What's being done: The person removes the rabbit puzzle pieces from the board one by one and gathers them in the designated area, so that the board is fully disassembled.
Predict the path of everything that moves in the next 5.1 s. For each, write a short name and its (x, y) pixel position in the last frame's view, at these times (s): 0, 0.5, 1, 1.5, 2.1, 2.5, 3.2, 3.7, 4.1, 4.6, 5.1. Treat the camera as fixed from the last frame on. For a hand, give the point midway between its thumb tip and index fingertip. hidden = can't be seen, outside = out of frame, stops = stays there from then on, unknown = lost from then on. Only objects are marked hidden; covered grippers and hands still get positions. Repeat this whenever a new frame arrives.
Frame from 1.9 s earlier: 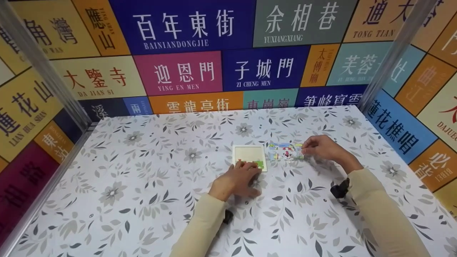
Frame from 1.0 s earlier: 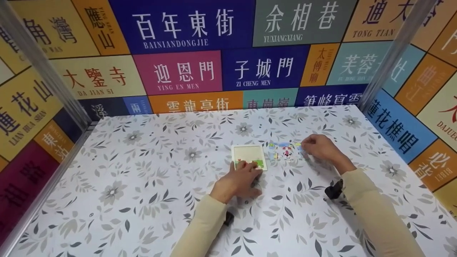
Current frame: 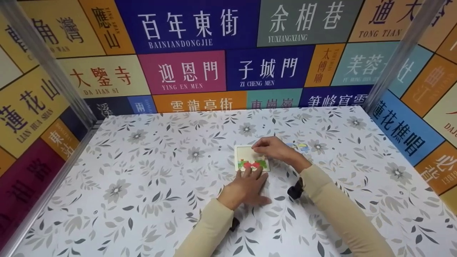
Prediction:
green corner puzzle piece with a red edge: (242, 163) (242, 163) (242, 164) (242, 164) (250, 159) (269, 159) (283, 171) stops
right hand: (258, 145) (251, 151) (249, 154) (250, 153) (255, 150) (274, 149) (287, 160) (280, 156) (264, 152) (258, 157) (258, 159)

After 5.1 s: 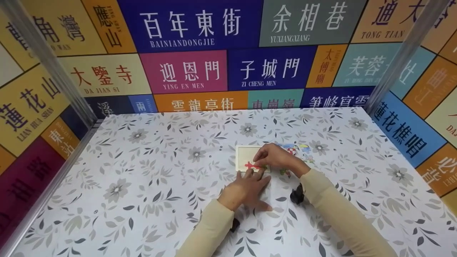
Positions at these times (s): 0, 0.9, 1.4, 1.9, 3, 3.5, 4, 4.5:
red puzzle piece: (252, 166) (252, 166) (254, 160) (287, 161) (294, 171) stops
right hand: (259, 160) (258, 160) (263, 154) (294, 154) (303, 166) (294, 159) (278, 154) (267, 157)

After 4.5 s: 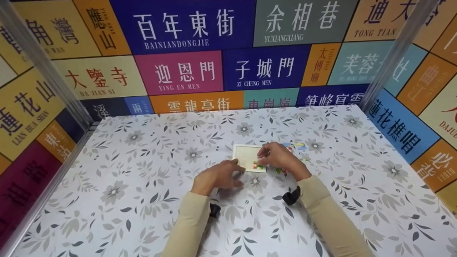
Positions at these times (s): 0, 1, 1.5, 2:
green corner puzzle piece with an orange patch: (258, 165) (260, 163) (273, 155) (303, 160)
right hand: (263, 156) (264, 154) (277, 146) (307, 151)

